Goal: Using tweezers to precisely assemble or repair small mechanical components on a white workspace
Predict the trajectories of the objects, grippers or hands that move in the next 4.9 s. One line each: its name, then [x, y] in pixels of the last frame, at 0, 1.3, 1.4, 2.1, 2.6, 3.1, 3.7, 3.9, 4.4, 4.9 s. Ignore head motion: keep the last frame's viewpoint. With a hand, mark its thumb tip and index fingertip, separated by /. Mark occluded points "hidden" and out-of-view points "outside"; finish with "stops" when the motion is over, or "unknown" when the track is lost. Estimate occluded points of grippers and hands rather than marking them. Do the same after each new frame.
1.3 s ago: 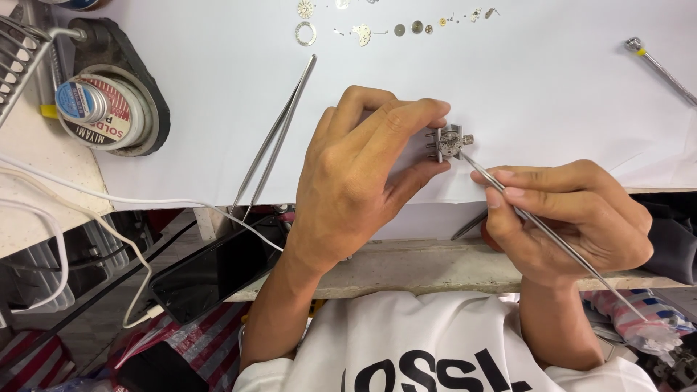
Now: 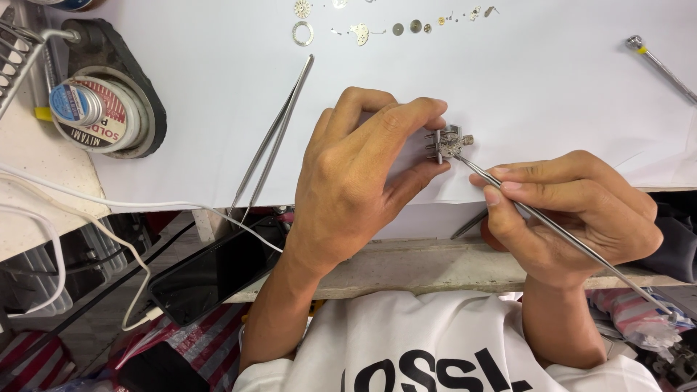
long steel tweezers: [564, 234] [565, 228] [564, 228] [564, 227] [570, 229] [547, 234] [549, 233] [549, 235] [549, 233] [557, 237]
left hand: [449, 148]/[437, 109] [448, 148]/[437, 113] [450, 147]/[437, 111] [451, 147]/[436, 111] [449, 147]/[439, 115] [436, 138]/[439, 143] [431, 128]/[442, 149] [430, 128]/[443, 149] [437, 131]/[448, 148] [443, 137]/[447, 150]

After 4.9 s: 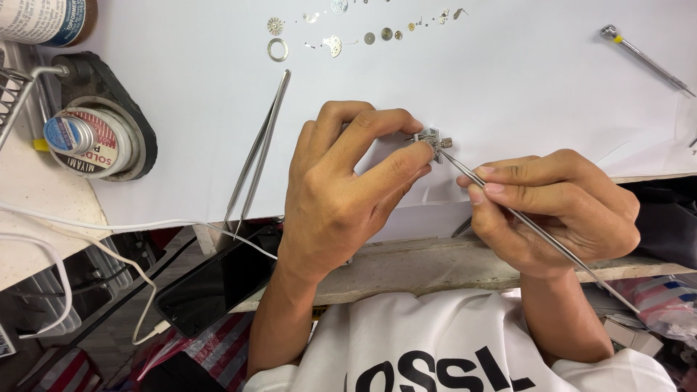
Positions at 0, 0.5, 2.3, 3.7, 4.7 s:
long steel tweezers: [541, 234] [577, 223] [633, 74] [516, 252] [469, 238]
small metal holder with watch movement: [431, 143] [427, 148] [416, 158] [421, 160] [422, 160]
left hand: [418, 142]/[422, 155] [403, 147]/[416, 138] unknown
right hand: [473, 174]/[493, 188] [501, 179]/[537, 184] [522, 56]/[553, 34] [476, 207]/[497, 215] [447, 205]/[457, 215]

